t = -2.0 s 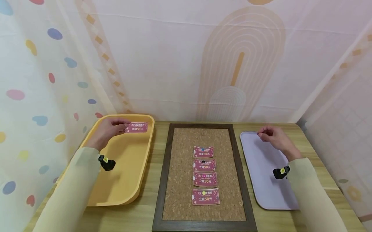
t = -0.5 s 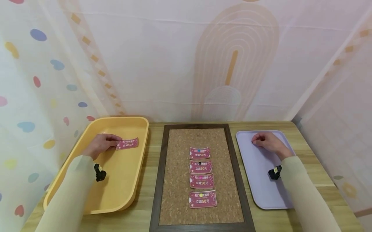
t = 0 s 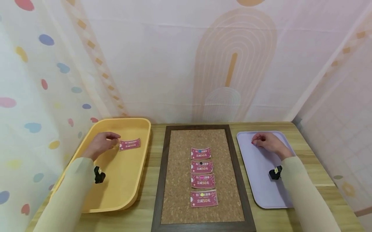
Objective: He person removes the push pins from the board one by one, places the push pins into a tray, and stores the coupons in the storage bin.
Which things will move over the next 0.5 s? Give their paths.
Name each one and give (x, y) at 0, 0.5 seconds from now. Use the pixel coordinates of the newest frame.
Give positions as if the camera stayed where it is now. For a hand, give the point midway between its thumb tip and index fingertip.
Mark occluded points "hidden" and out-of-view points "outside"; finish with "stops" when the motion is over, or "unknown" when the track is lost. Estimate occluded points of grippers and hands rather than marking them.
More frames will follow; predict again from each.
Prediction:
left hand: (113, 139) (132, 127)
right hand: (244, 142) (236, 134)

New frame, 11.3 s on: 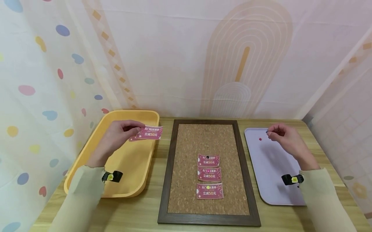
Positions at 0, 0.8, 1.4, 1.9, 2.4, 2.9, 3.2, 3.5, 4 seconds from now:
pink coupon: (148, 133) (136, 136) (136, 140) (137, 146) stops
blue push pin: (267, 131) (267, 133) (263, 140) stops
left hand: (134, 128) (121, 133) (122, 138) (122, 142) (123, 143) (120, 140) (123, 134) (136, 130) (149, 132)
right hand: (259, 133) (257, 134) (253, 140) (252, 142) (251, 142) (252, 142) (251, 142) (248, 140) (243, 140)

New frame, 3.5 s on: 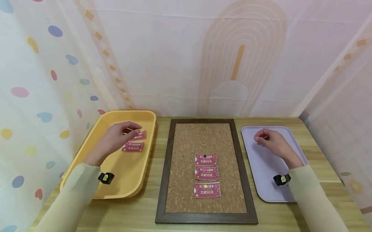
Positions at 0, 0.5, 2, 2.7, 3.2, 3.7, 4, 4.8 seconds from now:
left hand: (132, 131) (145, 132) (180, 148) (185, 147) (188, 150) (189, 153) stops
right hand: (245, 138) (240, 138) (211, 148) (201, 150) (198, 151) (197, 153) stops

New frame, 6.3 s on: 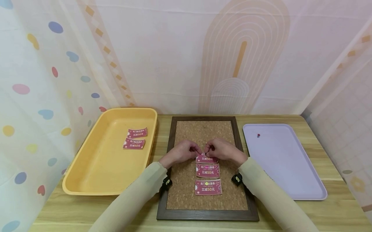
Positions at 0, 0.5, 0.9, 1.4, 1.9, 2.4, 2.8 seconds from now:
pink coupon: (207, 158) (207, 158) (207, 158) (207, 157) (208, 155) (203, 153) (197, 149)
black push pin: (206, 153) (206, 154) (206, 153) (209, 150) (213, 144) (220, 141) (226, 139)
left hand: (190, 154) (190, 154) (190, 154) (192, 154) (192, 151) (186, 147) (179, 144)
right hand: (198, 154) (198, 154) (199, 155) (201, 150) (205, 145) (211, 141) (219, 139)

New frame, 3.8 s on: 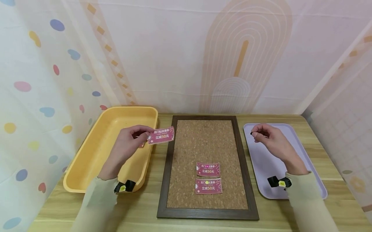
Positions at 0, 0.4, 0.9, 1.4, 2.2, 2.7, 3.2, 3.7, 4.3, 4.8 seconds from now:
pink coupon: (161, 135) (144, 135) (135, 134) (132, 144) (131, 150) (131, 152) stops
black push pin: (251, 133) (257, 132) (263, 131) (263, 133) (259, 138) (259, 140) (259, 138) (259, 138) hidden hidden
left hand: (143, 132) (129, 132) (120, 132) (118, 140) (118, 147) (117, 149) (116, 146) (123, 139) (140, 146) (159, 151)
right hand: (243, 134) (249, 133) (254, 131) (254, 133) (251, 137) (250, 140) (253, 140) (251, 138) (246, 138) (233, 144)

